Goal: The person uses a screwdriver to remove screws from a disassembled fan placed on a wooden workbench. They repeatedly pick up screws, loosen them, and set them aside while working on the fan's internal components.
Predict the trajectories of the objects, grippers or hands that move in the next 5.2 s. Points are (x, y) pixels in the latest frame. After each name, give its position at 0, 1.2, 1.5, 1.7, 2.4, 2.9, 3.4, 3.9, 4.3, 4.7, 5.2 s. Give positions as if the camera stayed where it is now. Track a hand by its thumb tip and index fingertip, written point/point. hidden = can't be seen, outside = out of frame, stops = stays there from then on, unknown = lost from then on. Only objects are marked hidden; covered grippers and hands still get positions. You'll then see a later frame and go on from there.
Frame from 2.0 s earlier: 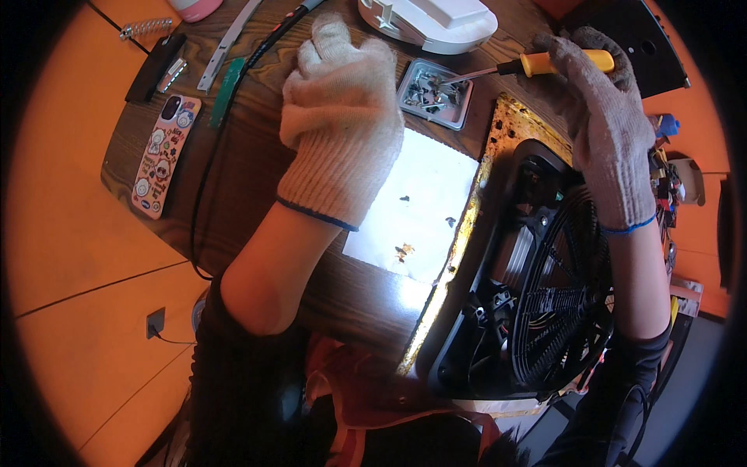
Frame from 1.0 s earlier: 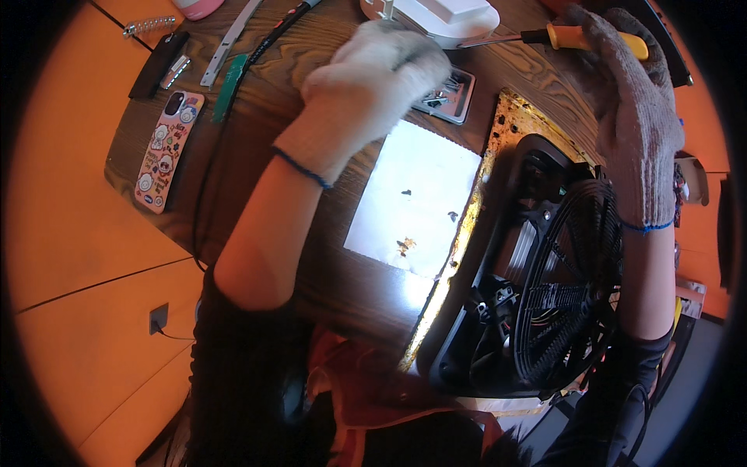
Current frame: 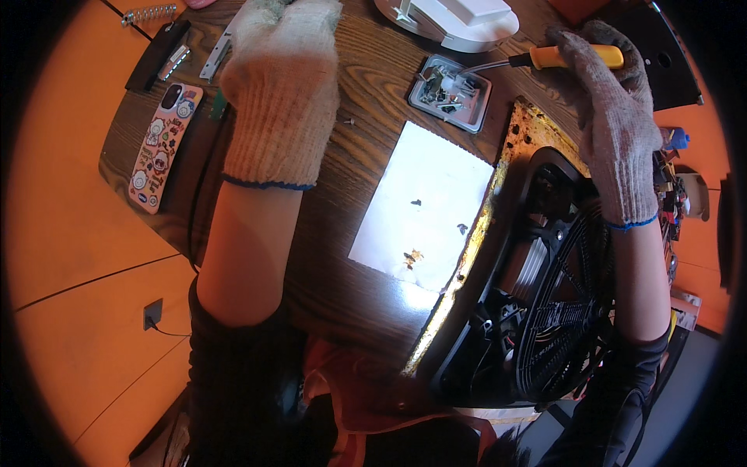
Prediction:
yellow-handled screwdriver: (542, 57) (537, 54) (553, 59) (555, 66) (647, 122) (651, 247) (660, 304) (647, 284) (649, 242) (645, 236) (652, 223)
small metal screw: hidden hidden hidden hidden (551, 81) (576, 227) (593, 275) (575, 262) hidden hidden hidden
left hand: (316, 2)/outside (334, 2)/outside (353, 16)/outside (378, 32)/(384, 8) (388, 22)/outside (585, 253)/(607, 218) (557, 268)/(569, 257) (549, 279)/(561, 256) (546, 264)/(553, 245) (556, 277)/(563, 268) (580, 260)/(602, 267)
right hand: (584, 56)/(586, 33) (583, 52)/(582, 30) (604, 63)/(598, 41) (607, 74)/(600, 53) (693, 161)/(680, 135) (699, 284)/(693, 240) (689, 364)/(710, 315) (682, 340)/(687, 305) (679, 327)/(681, 304) (681, 323)/(684, 297) (678, 309)/(682, 283)

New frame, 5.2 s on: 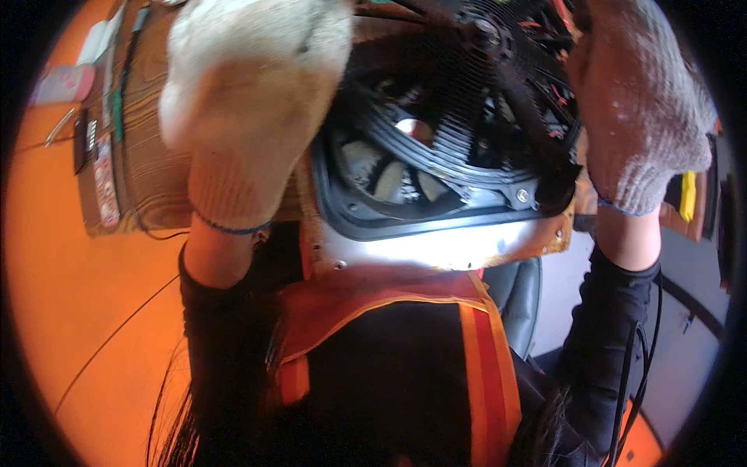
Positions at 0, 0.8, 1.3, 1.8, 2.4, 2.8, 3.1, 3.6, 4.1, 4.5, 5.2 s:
yellow-handled screwdriver: outside outside hidden (624, 5) (658, 82) (635, 113) (616, 128) (572, 100) (606, 95) (611, 81) (137, 185)
left hand: outside outside outside outside outside (212, 48)/(195, 18) (322, 184)/(249, 91) (391, 148)/(386, 71) (229, 18)/outside (160, 39)/(136, 18) (154, 105)/(177, 119)

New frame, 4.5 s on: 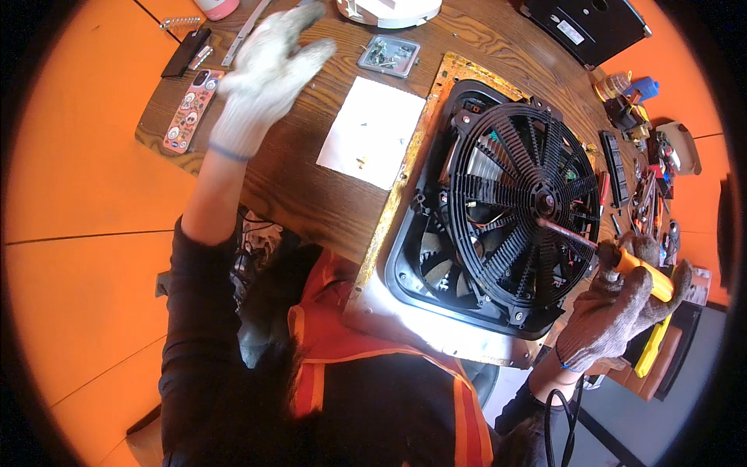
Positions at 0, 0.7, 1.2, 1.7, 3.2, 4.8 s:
yellow-handled screwdriver: (612, 255) (286, 150) (297, 109) (303, 112) stops
black fan assembly on metal plate: (493, 212) (493, 212) (493, 212) (493, 212) (483, 197) (409, 186)
left hand: (336, 46)/(325, 6) (306, 98)/(306, 120) (314, 75)/(296, 68) (305, 75)/(277, 62) (330, 229)/(327, 211) (265, 249)/(270, 231)
right hand: (638, 275)/(673, 258) (456, 402)/(466, 390) unknown

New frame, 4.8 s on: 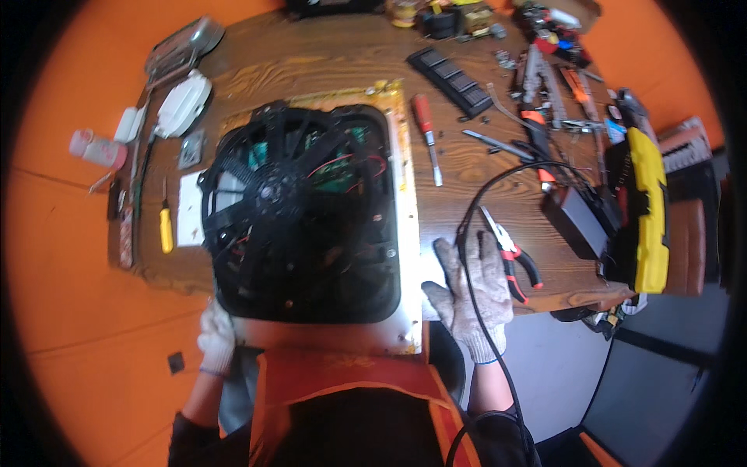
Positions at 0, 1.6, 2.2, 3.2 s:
black fan assembly on metal plate: (306, 216) (279, 228) (248, 175) (205, 62)
left hand: (214, 310)/(215, 296) (166, 321)/(185, 310) (124, 242)/(142, 230) (89, 164)/(107, 152)
right hand: (428, 287)/(445, 244) (496, 269)/(479, 267) (547, 204)/(524, 189) (478, 33)/(478, 10)

